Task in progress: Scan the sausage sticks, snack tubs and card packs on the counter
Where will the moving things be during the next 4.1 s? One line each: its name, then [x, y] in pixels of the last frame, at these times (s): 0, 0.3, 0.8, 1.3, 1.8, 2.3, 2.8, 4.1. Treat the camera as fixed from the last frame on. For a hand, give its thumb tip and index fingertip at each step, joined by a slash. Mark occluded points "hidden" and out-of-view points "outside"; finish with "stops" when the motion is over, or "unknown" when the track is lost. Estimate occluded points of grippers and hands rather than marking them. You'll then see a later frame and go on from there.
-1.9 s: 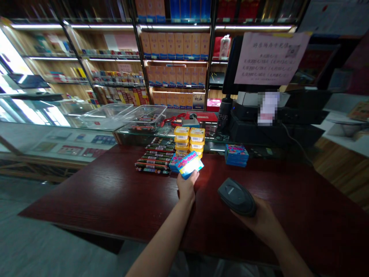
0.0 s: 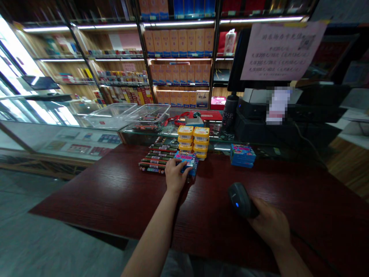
blue and pink card pack: [243, 150] [243, 150] [243, 150] [243, 149] [234, 152] [195, 165] [187, 165] [187, 157]
left hand: [190, 166]/[188, 163] [190, 167]/[188, 162] [225, 170]/[230, 160] [242, 158]/[247, 153] [226, 156]/[228, 152] [193, 169]/[189, 169] [192, 171]/[185, 170] [183, 162]/[189, 158]
right hand: [252, 210]/[247, 200] [251, 209]/[246, 200] [250, 209]/[245, 202] [250, 209]/[243, 200] [250, 208]/[244, 200] [250, 209]/[244, 200] [237, 216]/[236, 205] [250, 211]/[244, 200]

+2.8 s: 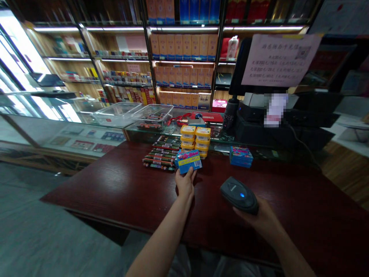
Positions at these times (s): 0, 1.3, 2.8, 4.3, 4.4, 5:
blue and pink card pack: [189, 161] [189, 153] [186, 152] stops
blue and pink card pack: [241, 152] [241, 152] [241, 152] [199, 155] stops
left hand: [193, 167]/[186, 166] [185, 159]/[190, 155] [218, 169]/[223, 164] [202, 161]/[198, 160] [201, 163]/[197, 162] [200, 163]/[198, 162]
right hand: [234, 207]/[233, 198] [246, 205]/[241, 196] [246, 204]/[242, 197] [246, 203]/[241, 196] [245, 204]/[240, 196] [238, 204]/[237, 195]

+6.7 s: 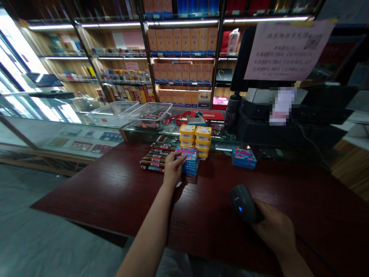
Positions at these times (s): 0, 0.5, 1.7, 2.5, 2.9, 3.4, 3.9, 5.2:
black handheld barcode scanner: [245, 204] [242, 202] [241, 200] [249, 196] [249, 197] [243, 199] stops
blue and pink card pack: [244, 155] [244, 155] [236, 156] [199, 160] [199, 159] [195, 146] [186, 152] [184, 150]
left hand: [185, 161]/[187, 156] [206, 167]/[212, 162] [228, 161]/[228, 162] [204, 167]/[199, 163] [205, 167]/[199, 164] [195, 155]/[192, 153] [179, 158]/[187, 152] [196, 166]/[200, 156]
right hand: [256, 213]/[250, 202] [253, 210]/[248, 203] [253, 209]/[247, 203] [245, 210]/[243, 198] [245, 210]/[243, 199] [251, 209]/[247, 199] stops

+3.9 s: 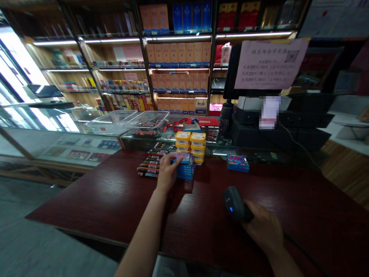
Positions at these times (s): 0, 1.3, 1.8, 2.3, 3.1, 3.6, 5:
blue and pink card pack: [238, 160] [238, 160] [238, 160] [237, 160] [184, 162] [186, 163] [183, 157]
left hand: [176, 164]/[183, 157] [191, 171]/[195, 161] [231, 172]/[238, 164] [231, 165]/[232, 166] [188, 170]/[184, 167] [190, 171]/[186, 171] [182, 164]/[183, 158]
right hand: [246, 213]/[241, 205] [247, 213]/[242, 205] [247, 211]/[242, 206] [247, 211]/[241, 206] [241, 216]/[235, 206] [230, 217]/[230, 209] [249, 212]/[245, 205]

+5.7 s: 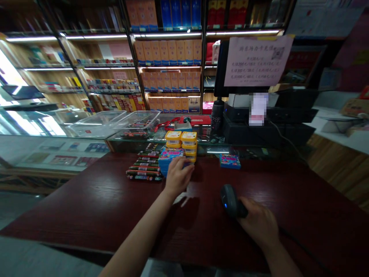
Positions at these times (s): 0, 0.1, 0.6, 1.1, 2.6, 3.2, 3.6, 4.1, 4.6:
blue and pink card pack: [229, 159] [229, 159] [229, 159] [223, 161] [191, 168] [181, 144] [173, 155] [173, 155] [171, 153]
left hand: [191, 170]/[195, 168] [205, 176]/[210, 173] [228, 169]/[233, 162] [221, 167]/[221, 168] [196, 176]/[192, 173] [172, 153]/[174, 150] [169, 164]/[174, 158] [171, 160]/[171, 157] [179, 165]/[182, 158]
right hand: [241, 210]/[237, 203] [242, 210]/[237, 202] [242, 210]/[237, 201] [242, 210]/[237, 201] [234, 213]/[233, 203] [245, 209]/[242, 201] [245, 210]/[240, 202] stops

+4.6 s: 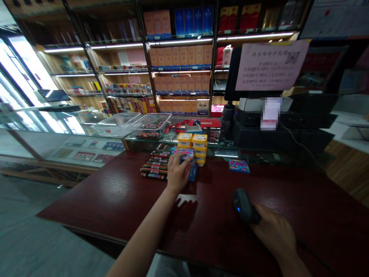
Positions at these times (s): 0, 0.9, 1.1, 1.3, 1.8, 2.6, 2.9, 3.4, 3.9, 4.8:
black handheld barcode scanner: [245, 206] [244, 204] [245, 204] [244, 204] [245, 204] [255, 206] [251, 203] [247, 200] [247, 203] [246, 205]
blue and pink card pack: [239, 165] [239, 163] [234, 167] [230, 168] [217, 168] [209, 172] [209, 172] [199, 145] [184, 152] [184, 152]
left hand: [191, 164]/[193, 158] [243, 175]/[246, 167] [241, 175]/[238, 172] [238, 179]/[226, 165] [210, 166]/[216, 169] [209, 177]/[205, 169] [211, 177]/[208, 171] [194, 152]/[195, 147] [187, 161]/[193, 153] [180, 160]/[178, 151]
right hand: [254, 215]/[249, 207] [257, 215]/[250, 204] [257, 215]/[250, 204] [257, 215]/[250, 204] [256, 214]/[250, 204] [251, 219]/[253, 219] [254, 215]/[254, 206] [255, 211]/[252, 201] [256, 213]/[252, 204] [255, 213]/[251, 205]

